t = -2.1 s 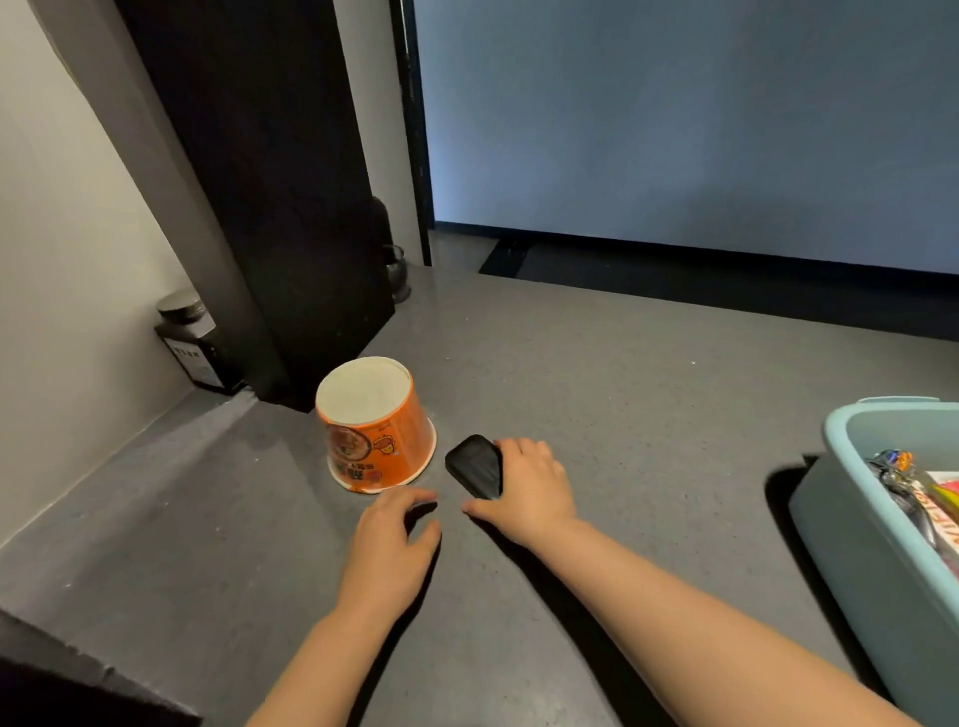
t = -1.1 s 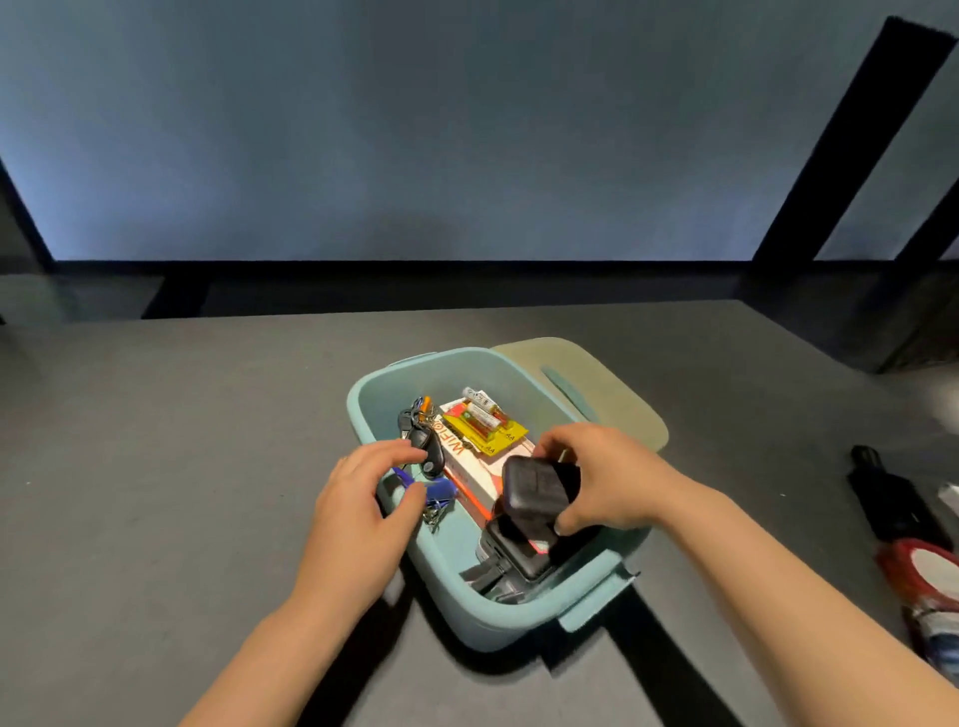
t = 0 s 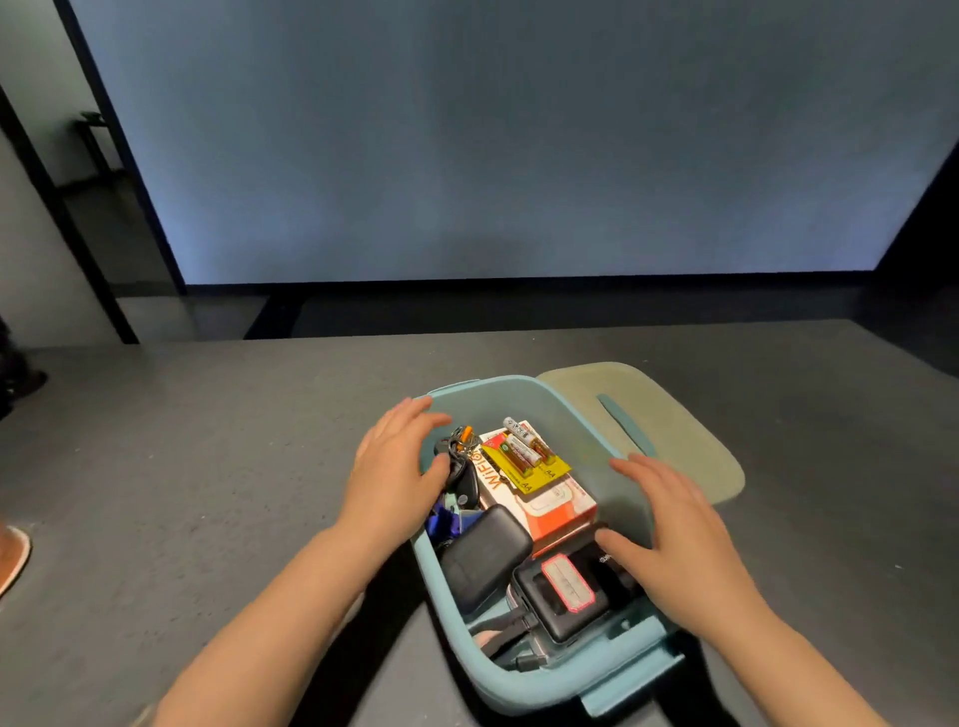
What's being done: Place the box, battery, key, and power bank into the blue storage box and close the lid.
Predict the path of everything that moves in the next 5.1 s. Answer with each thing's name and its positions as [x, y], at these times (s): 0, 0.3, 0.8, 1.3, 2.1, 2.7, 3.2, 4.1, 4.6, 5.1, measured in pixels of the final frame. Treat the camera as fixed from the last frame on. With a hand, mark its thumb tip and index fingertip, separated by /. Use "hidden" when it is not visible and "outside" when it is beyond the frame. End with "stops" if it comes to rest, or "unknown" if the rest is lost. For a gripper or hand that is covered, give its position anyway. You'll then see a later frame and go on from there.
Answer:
blue storage box: [536, 540] [515, 537] [399, 493] [394, 469] [391, 458] [410, 476] [418, 551] stops
cream lid with blue handle: [637, 427] [637, 427] [637, 427] [637, 427] [632, 439] [504, 363] [400, 447] [409, 444] stops
left hand: [445, 453]/[451, 413] [436, 449]/[413, 393] [346, 493]/[337, 455] [392, 477]/[381, 450] [488, 440]/[466, 399] [258, 397]/[259, 368] [367, 433]/[361, 395] [440, 435]/[437, 397] [273, 464]/[256, 457] [264, 458]/[247, 424]
right hand: [595, 530]/[602, 457] [621, 530]/[618, 460] [486, 393]/[458, 372] [503, 451]/[500, 407] [623, 418]/[632, 417] [511, 330]/[503, 309] [394, 430]/[381, 408] [502, 426]/[522, 420] [312, 470]/[306, 425] [312, 472]/[307, 428]

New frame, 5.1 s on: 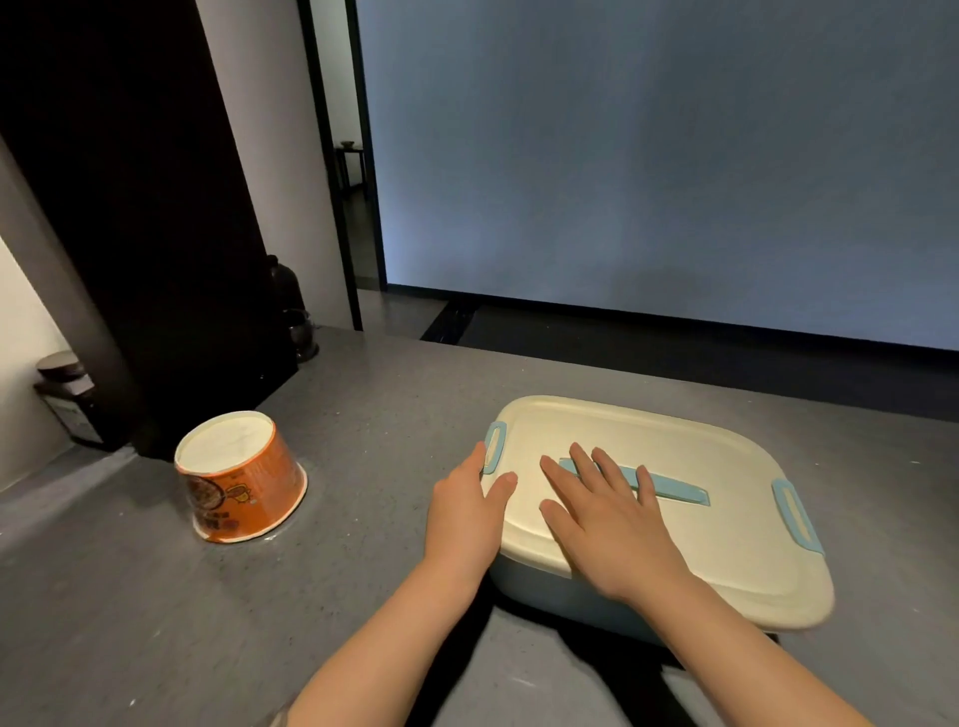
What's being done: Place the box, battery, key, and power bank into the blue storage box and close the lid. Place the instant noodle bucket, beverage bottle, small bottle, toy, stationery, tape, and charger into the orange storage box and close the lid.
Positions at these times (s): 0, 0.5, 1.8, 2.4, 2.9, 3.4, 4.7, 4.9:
orange instant noodle bucket: [240, 477] [240, 477] [268, 477] [312, 533] [347, 543] [427, 651] hidden hidden
left hand: [507, 468]/[494, 431] [498, 471]/[486, 441] [202, 652]/[199, 605] [226, 649]/[218, 604] [272, 607]/[272, 564] [355, 650]/[370, 605] unknown
right hand: [549, 494]/[543, 449] [547, 492]/[542, 450] [251, 501]/[327, 417] [252, 540]/[287, 467] [299, 600]/[379, 457] outside/[456, 556] unknown

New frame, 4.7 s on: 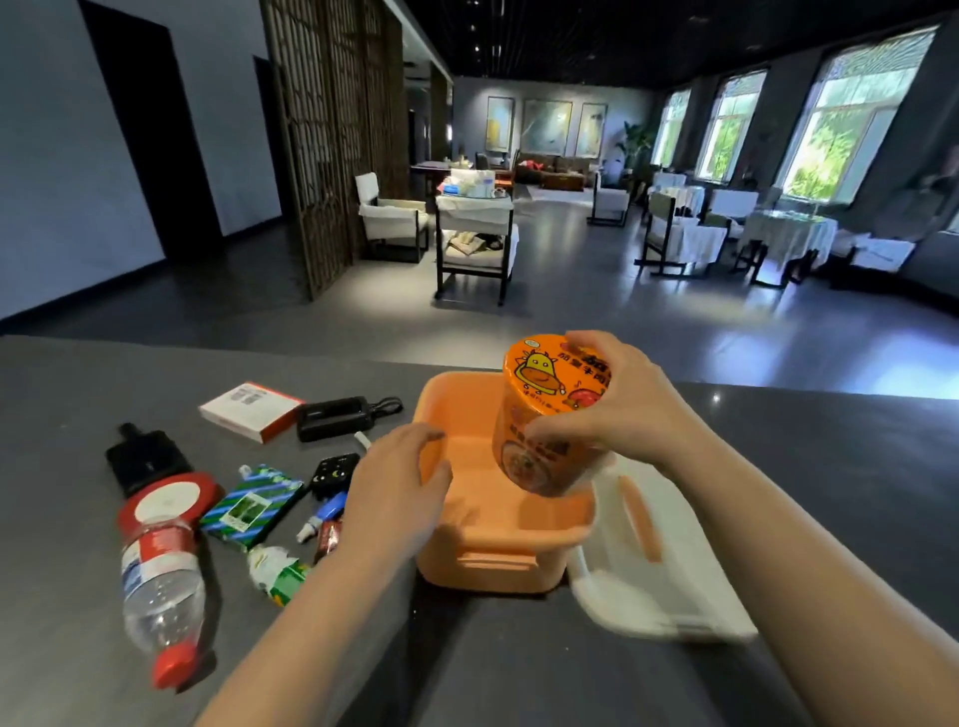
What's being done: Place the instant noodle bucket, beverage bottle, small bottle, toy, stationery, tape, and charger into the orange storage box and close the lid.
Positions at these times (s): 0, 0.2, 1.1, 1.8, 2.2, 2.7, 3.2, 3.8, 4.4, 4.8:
orange instant noodle bucket: [551, 412] [497, 399] [516, 427] stops
clear bottle with red cap: [163, 592] [163, 592] [163, 592] [167, 587] [221, 549] [419, 421] [447, 431] [442, 378] [436, 406] [437, 452]
small white bottle with gold cap: [279, 576] [279, 576] [279, 576] [273, 573] [344, 474] [531, 478] [518, 481] stops
left hand: [444, 459]/[443, 428] [437, 454]/[432, 419] [386, 473]/[380, 449] [225, 575]/[184, 514] [269, 561]/[263, 491] [464, 439]/[454, 365] [486, 441]/[476, 385] [395, 393]/[411, 388] [421, 430]/[423, 416] [417, 432]/[421, 416]
right hand: [526, 429]/[557, 332] [471, 408]/[509, 349] [397, 440]/[412, 404] [252, 582]/[276, 550] [321, 496]/[352, 450] [521, 487]/[536, 456] [510, 447]/[502, 395] [436, 394]/[465, 377] [432, 411]/[459, 382] [439, 431]/[469, 404]

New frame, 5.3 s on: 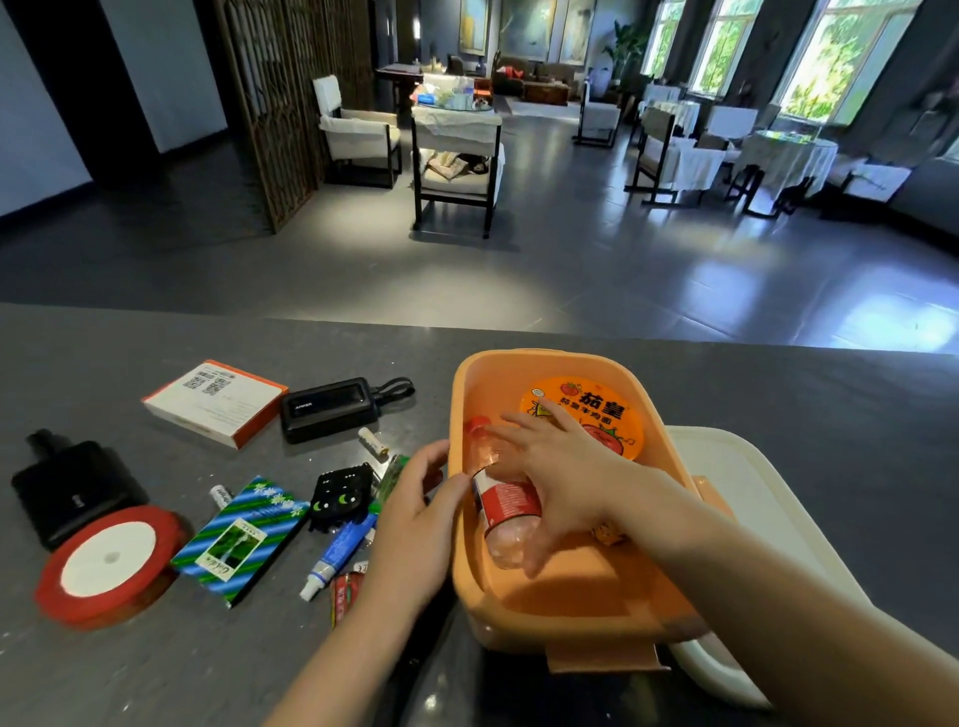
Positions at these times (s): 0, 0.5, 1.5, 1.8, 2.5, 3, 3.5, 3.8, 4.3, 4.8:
orange instant noodle bucket: [586, 427] [570, 442] [574, 418] stops
clear bottle with red cap: [503, 498] [492, 480] stops
red battery pack: [346, 595] [346, 595] [346, 595] [356, 602] [428, 617] [541, 505] [540, 517] [557, 537] stops
black cat-face toy: [340, 495] [340, 495] [340, 495] [340, 495] [340, 482] [429, 434] [482, 445] [560, 479] [568, 512] [561, 499]
left hand: [464, 471]/[468, 439] [466, 462]/[458, 418] [274, 637]/[282, 597] [296, 574]/[312, 530] [364, 506]/[336, 461] [474, 446]/[426, 387] [524, 466]/[487, 398] [589, 517]/[582, 441] [578, 536]/[573, 486] [574, 497]/[574, 464]
right hand: [514, 555]/[481, 463] [542, 430]/[556, 373] [320, 661]/[340, 579] [313, 624]/[379, 553] [375, 694]/[409, 538] [534, 530]/[557, 491] [508, 529]/[547, 516] [629, 456]/[631, 439] [606, 480]/[602, 468] [611, 488]/[605, 475]

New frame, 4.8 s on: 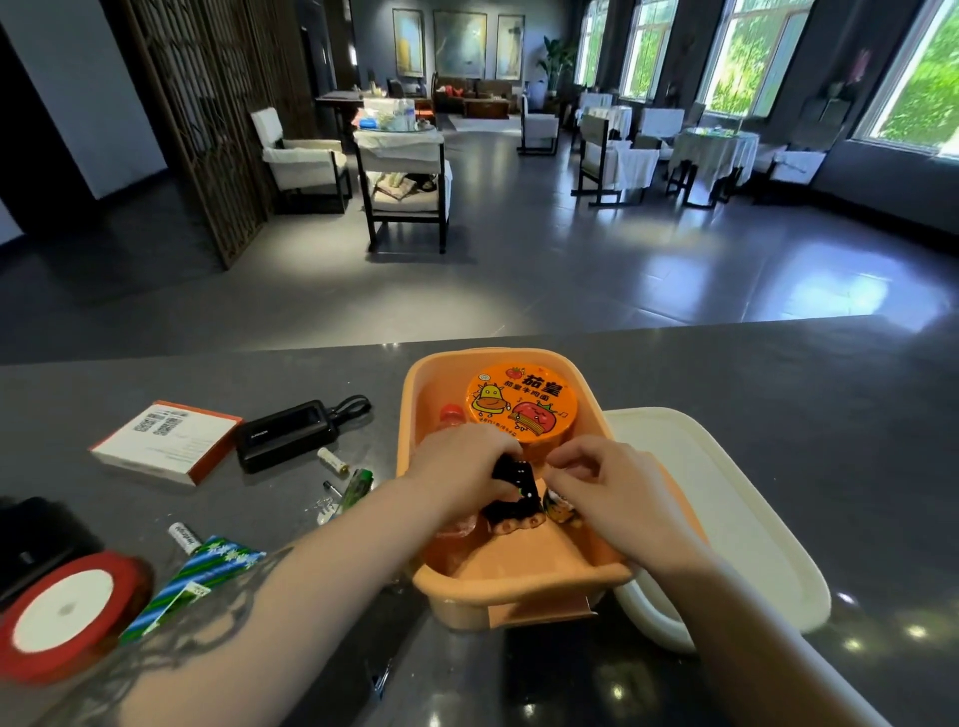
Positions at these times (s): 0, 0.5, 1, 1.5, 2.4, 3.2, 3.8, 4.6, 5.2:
white AA battery: [284, 701] [284, 701] outside [488, 482] hidden hidden hidden hidden hidden
green and blue striped box: [192, 585] [192, 585] [192, 585] [192, 585] [192, 585] [192, 585] [211, 588] [380, 457] [403, 418]
blue glue tube: [309, 567] [309, 567] [309, 567] [309, 567] [309, 567] [309, 567] [300, 567] [475, 473] hidden
left hand: [522, 484]/[521, 454] [226, 618]/[238, 597] [383, 670]/[387, 619] [374, 559]/[372, 531] [449, 394]/[445, 365] [242, 606]/[248, 573] [237, 621]/[205, 559] [404, 474]/[355, 413] [423, 430]/[384, 378]
right hand: [549, 469]/[543, 458] [358, 647]/[330, 607] outside [482, 496]/[493, 491] [488, 397]/[475, 390] [354, 499]/[333, 493] [271, 573]/[318, 527] [462, 492]/[478, 465] [454, 407]/[450, 426]

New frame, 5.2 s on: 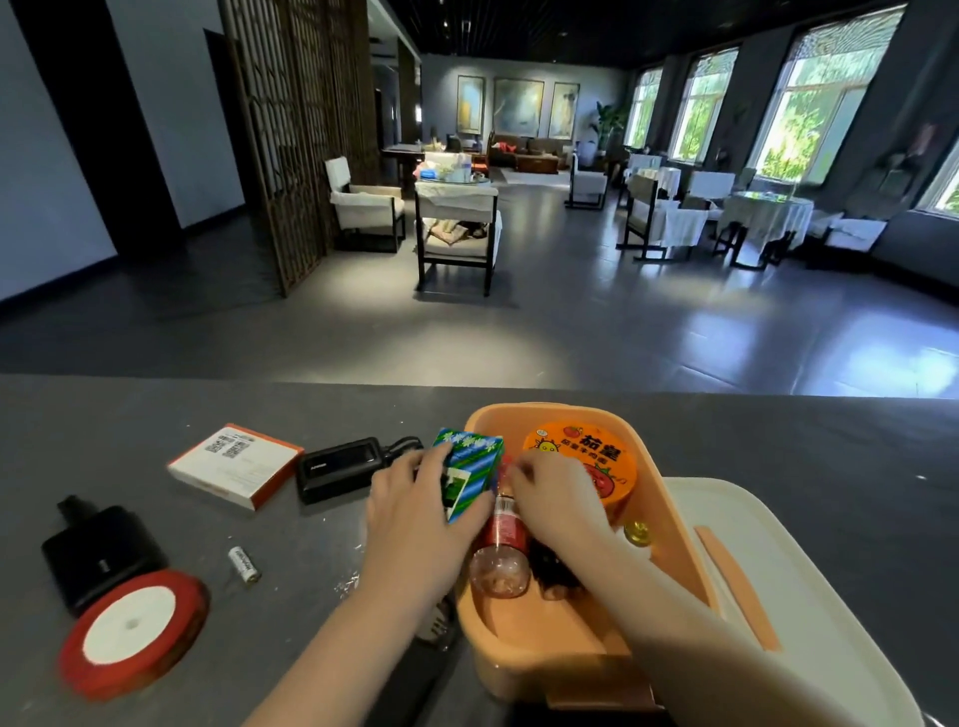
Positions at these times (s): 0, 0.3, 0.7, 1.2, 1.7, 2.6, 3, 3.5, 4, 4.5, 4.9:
green and blue striped box: [466, 471] [506, 436] [526, 460] [521, 452] [509, 455] [507, 465] stops
wrapped plastic fork: [389, 604] [389, 604] [389, 604] [389, 604] [378, 607] [362, 610] [371, 645] outside outside [331, 602] [508, 515]
pen and white battery: [396, 580] [396, 580] [396, 580] [396, 580] [396, 580] [396, 580] [395, 618] [384, 597] [383, 622] [572, 525] [561, 620]
green lighter: [399, 541] [399, 541] [399, 541] [399, 541] hidden hidden [364, 551] [285, 639] [293, 649] stops
left hand: [488, 486]/[451, 429] [536, 438]/[489, 416] [554, 476]/[496, 417] [556, 455]/[518, 416] [516, 454]/[495, 423] [382, 628]/[390, 537] [373, 639]/[396, 593] outside/[302, 710] outside [302, 619]/[308, 618] [465, 519]/[472, 523]
right hand: [513, 463]/[507, 481] [585, 475]/[572, 479] [584, 491]/[578, 495] [578, 504]/[567, 508] [552, 498]/[540, 492] [367, 676]/[371, 614] [393, 649]/[386, 643] [388, 596]/[391, 564] [398, 620]/[404, 604] [569, 538]/[577, 547] [570, 616]/[568, 599]

